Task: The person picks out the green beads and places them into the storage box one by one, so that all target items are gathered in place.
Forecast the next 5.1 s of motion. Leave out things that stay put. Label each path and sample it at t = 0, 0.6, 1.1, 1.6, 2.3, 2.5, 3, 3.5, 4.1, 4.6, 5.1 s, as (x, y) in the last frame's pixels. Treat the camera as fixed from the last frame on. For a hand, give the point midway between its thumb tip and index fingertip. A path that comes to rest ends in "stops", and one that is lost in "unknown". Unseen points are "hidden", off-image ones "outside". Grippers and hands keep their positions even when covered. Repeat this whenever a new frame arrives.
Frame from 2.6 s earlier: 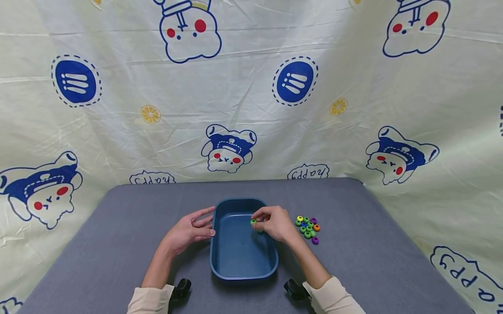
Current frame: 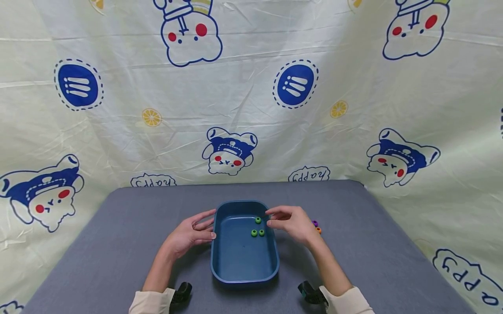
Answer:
green bead: (314, 236) (314, 236) (314, 236) (314, 236) (313, 236) (313, 236) (313, 235) (312, 232) (308, 225) (304, 224) (303, 221)
right hand: (276, 217) (303, 208) (314, 218) (321, 230) (321, 234) (320, 235) (321, 235) (321, 232) (313, 224) (310, 224) (308, 223)

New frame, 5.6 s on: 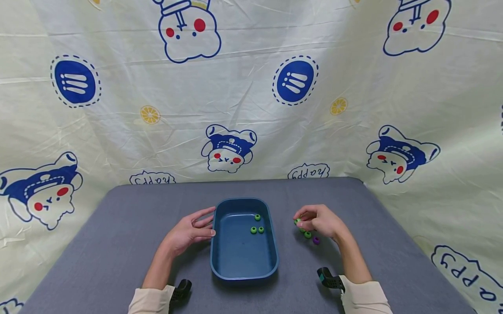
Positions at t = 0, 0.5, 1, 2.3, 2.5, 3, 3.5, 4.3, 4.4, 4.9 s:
green bead: (299, 220) (291, 219) (279, 217) (259, 218) (258, 220) (257, 224) stops
right hand: (304, 221) (296, 219) (284, 218) (267, 219) (266, 220) (264, 224) stops

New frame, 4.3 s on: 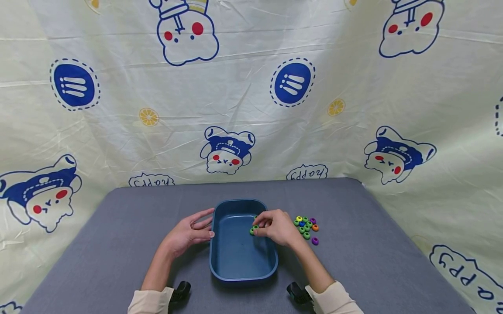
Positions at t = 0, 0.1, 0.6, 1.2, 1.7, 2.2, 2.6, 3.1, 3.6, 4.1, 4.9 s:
green bead: (255, 227) (255, 227) (255, 227) (256, 228) (259, 243) stops
right hand: (263, 228) (263, 228) (263, 229) (264, 229) (264, 228) (264, 228) (267, 224) (286, 216) (301, 219) (311, 227) (314, 234)

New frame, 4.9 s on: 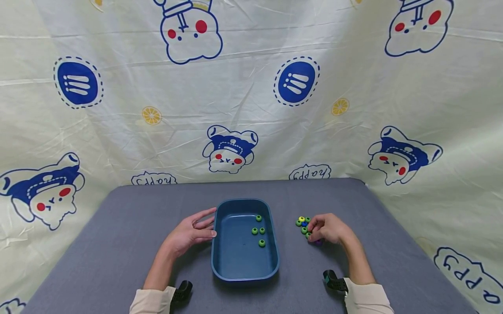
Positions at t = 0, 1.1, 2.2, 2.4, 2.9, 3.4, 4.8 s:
green bead: (308, 235) (308, 236) (303, 229) (299, 228) (289, 225) (278, 221) (256, 228)
right hand: (317, 235) (316, 235) (311, 229) (307, 228) (297, 224) (286, 221) (263, 228)

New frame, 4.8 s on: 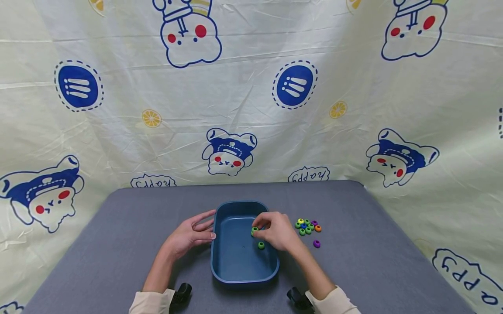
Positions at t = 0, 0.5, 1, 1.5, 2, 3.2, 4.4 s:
right hand: (262, 230) (261, 231) (261, 232) (261, 232) (261, 231) (277, 219) (308, 224)

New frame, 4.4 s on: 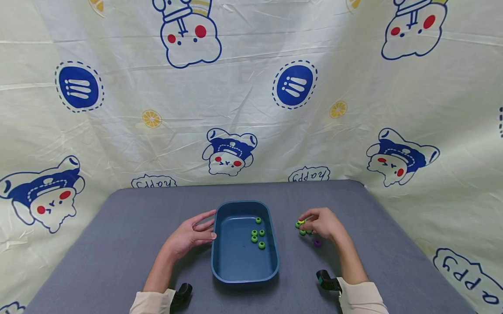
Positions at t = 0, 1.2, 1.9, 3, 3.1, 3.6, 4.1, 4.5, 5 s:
green bead: (303, 232) (303, 232) (303, 232) (301, 231) (300, 231) (293, 225) (283, 220) (275, 218) (266, 218)
right hand: (308, 224) (311, 230) (311, 231) (309, 231) (308, 231) (301, 226) (291, 221) (282, 219) (273, 220)

